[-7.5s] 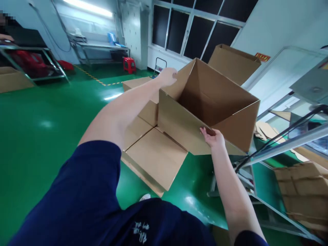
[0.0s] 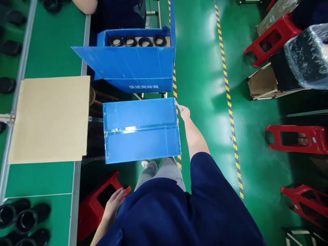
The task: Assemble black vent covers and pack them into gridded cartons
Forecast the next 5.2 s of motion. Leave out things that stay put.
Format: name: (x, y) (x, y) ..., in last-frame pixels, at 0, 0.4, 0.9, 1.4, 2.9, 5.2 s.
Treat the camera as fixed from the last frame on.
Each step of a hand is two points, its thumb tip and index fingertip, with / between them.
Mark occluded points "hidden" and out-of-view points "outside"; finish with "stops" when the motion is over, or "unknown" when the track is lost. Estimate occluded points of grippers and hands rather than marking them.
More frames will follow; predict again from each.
white utility knife: (178, 106) (178, 105) (183, 127) (184, 139) (92, 150) (96, 155)
right hand: (182, 110)/(179, 106) (181, 108)/(178, 105) (186, 131)/(182, 127) (188, 143)/(184, 140) (82, 120)/(98, 119) (143, 147)/(150, 142)

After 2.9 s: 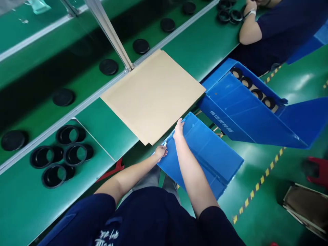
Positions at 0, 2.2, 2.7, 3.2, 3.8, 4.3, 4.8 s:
white utility knife: (165, 145) (156, 145) (118, 145) (130, 141) stops
blue corrugated plastic box: (202, 157) (196, 152) (196, 152) (196, 151) (202, 160) (219, 183) (204, 174)
left hand: (168, 144)/(167, 148) (152, 147)/(158, 145) (122, 149)/(121, 146) (140, 142)/(127, 136) (186, 162)/(189, 156) unknown
right hand: (181, 118)/(183, 121) (193, 175)/(198, 174) unknown

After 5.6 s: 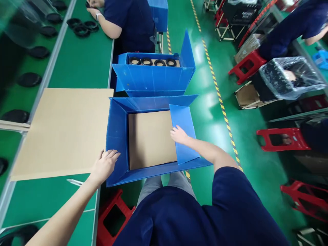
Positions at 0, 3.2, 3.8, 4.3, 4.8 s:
blue corrugated plastic box: (153, 139) (193, 241) (193, 241) (160, 149) (160, 147)
flat cardboard sheet: (151, 139) (216, 129) (124, 134) (59, 136) (74, 138)
left hand: (115, 159)/(121, 156) (128, 230)/(130, 206) unknown

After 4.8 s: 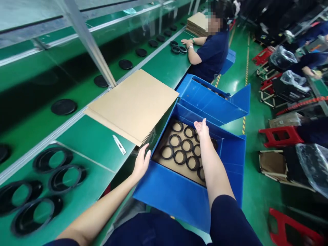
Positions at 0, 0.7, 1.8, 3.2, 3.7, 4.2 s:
blue corrugated plastic box: (191, 156) (131, 182) stops
left hand: (150, 153)/(150, 145) outside/(109, 244) unknown
right hand: (206, 120)/(200, 122) (183, 162)/(183, 159) outside unknown

